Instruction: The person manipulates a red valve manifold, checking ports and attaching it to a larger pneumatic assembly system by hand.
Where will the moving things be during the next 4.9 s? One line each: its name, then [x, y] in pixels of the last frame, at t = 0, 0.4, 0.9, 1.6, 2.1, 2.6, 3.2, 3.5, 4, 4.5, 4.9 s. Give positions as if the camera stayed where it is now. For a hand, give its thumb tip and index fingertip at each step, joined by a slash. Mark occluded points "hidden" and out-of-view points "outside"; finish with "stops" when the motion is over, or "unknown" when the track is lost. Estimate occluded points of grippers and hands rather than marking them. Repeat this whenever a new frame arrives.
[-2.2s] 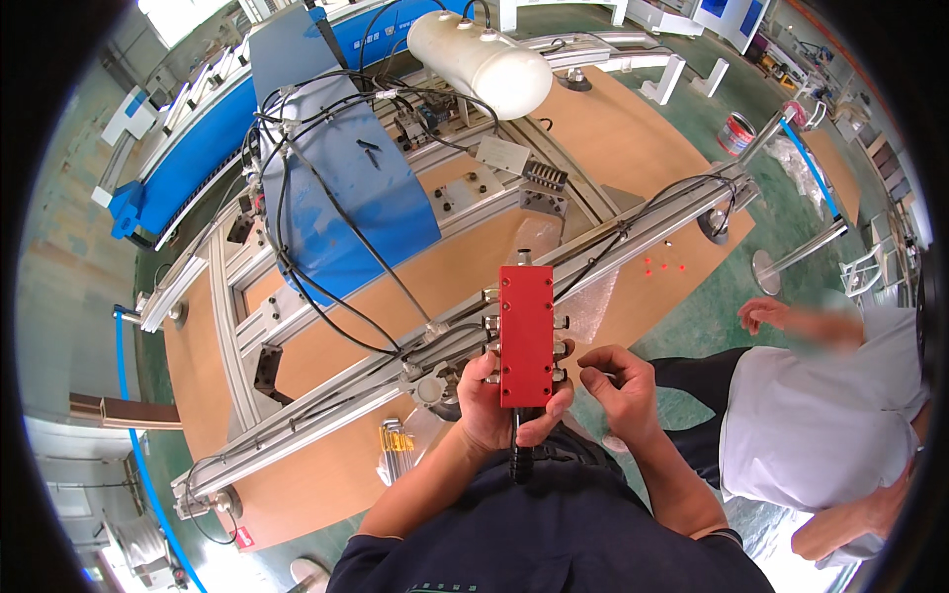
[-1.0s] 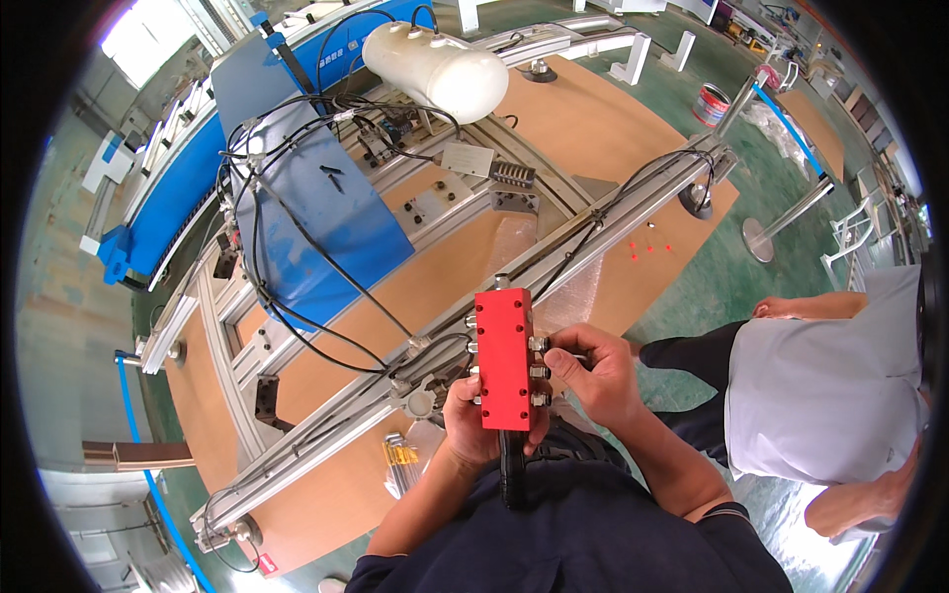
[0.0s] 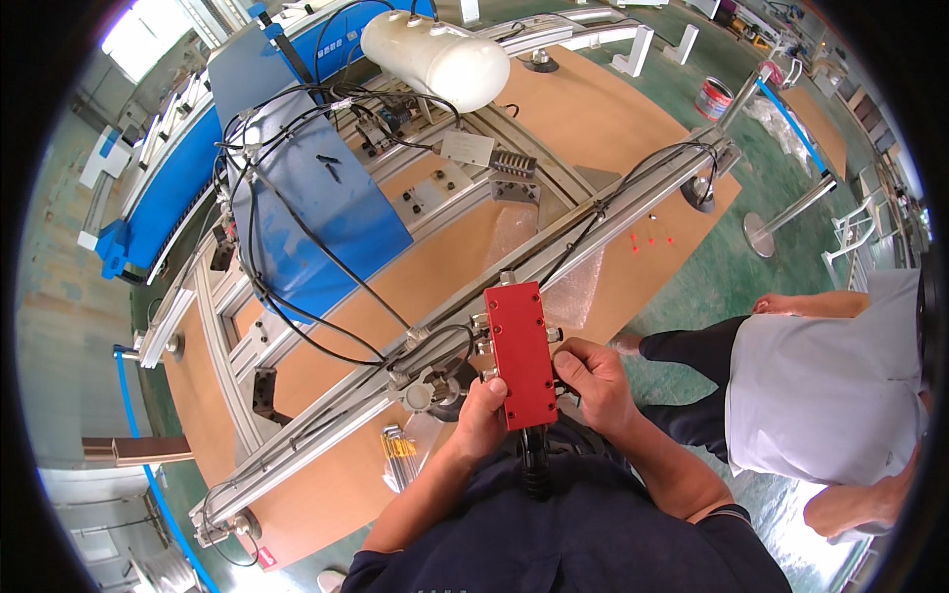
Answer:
red valve manifold: [520, 356] [522, 360] [516, 363] [501, 365] [509, 367] [511, 367] [507, 367] [506, 365] [501, 365] [529, 365] [557, 353]
left hand: [495, 378]/[539, 369] [499, 381]/[538, 372] [489, 387]/[525, 367] [474, 390]/[515, 374] [480, 391]/[520, 379] [481, 392]/[523, 380] [477, 395]/[513, 379] [475, 391]/[515, 382] [470, 392]/[508, 380] [515, 396]/[532, 380] [527, 400]/[519, 383]
right hand: [557, 355]/[547, 372] [558, 354]/[544, 371] [551, 363]/[545, 380] [562, 381]/[549, 389] [550, 389]/[546, 408] [553, 380]/[534, 406] [550, 385]/[539, 409] [546, 386]/[537, 412] [545, 420]/[535, 428] [540, 420]/[521, 424] [558, 405]/[541, 407]

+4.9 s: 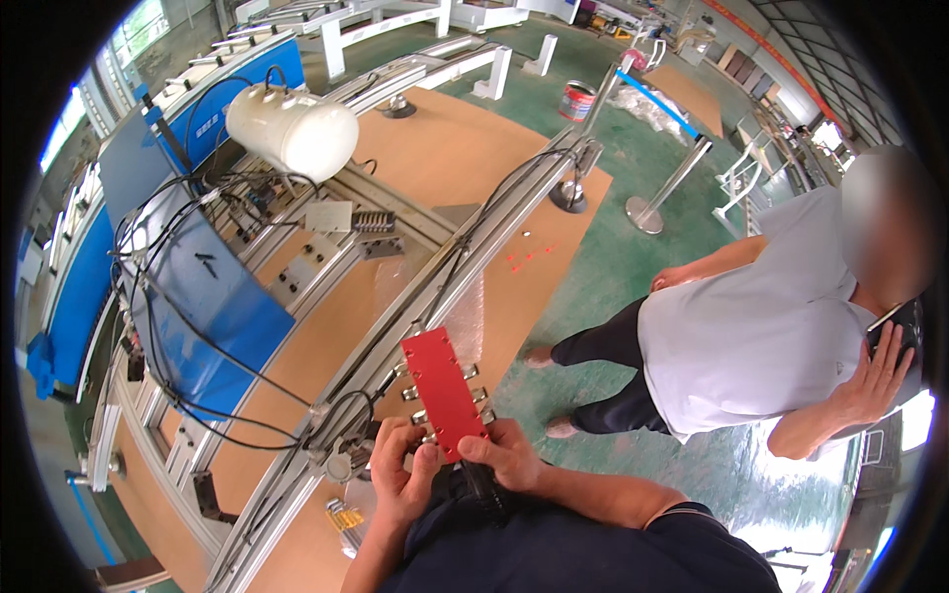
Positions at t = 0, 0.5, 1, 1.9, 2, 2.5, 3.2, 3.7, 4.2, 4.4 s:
red valve manifold: [446, 394] [444, 400] [482, 386] [460, 377] [459, 378] [457, 376] [402, 334] stops
left hand: [432, 446]/[420, 431] [433, 445]/[431, 438] [474, 438]/[479, 421] [459, 426]/[440, 397] [458, 425]/[436, 395] [448, 423]/[418, 387] [363, 345]/[354, 342] [366, 353]/[362, 353] stops
right hand: [461, 442]/[449, 448] [465, 449]/[450, 452] [516, 433]/[491, 419] [502, 416]/[473, 396] [499, 421]/[472, 404] [487, 414]/[465, 407] [424, 349]/[419, 362] [419, 352]/[419, 366] [421, 354]/[420, 368] [433, 359]/[433, 377]

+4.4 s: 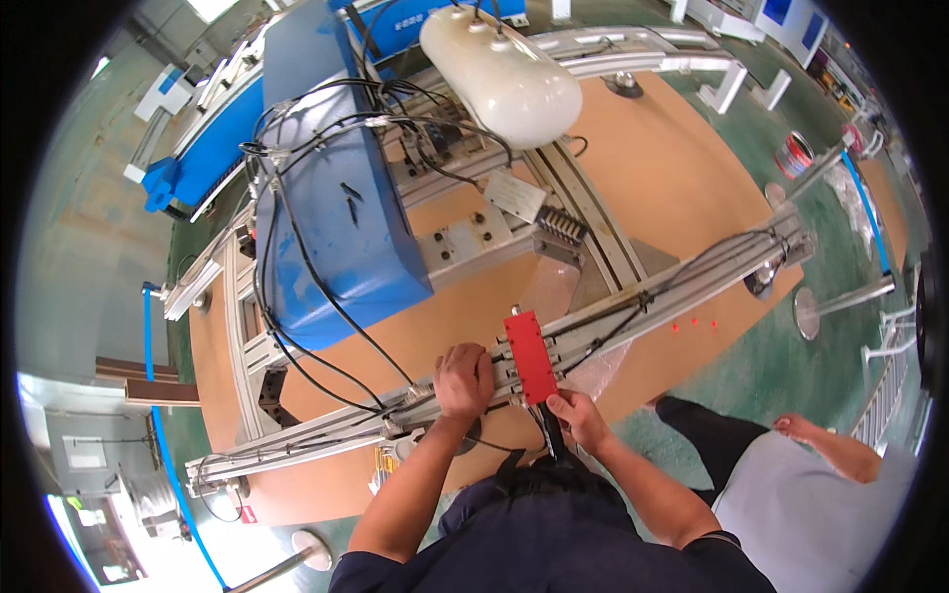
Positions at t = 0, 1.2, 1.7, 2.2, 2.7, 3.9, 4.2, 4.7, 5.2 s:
left hand: [484, 356]/[483, 354] [490, 340]/[487, 335] stops
right hand: [551, 395]/[540, 407] [547, 541]/[541, 540] [581, 548]/[574, 546] [579, 542]/[572, 540] stops

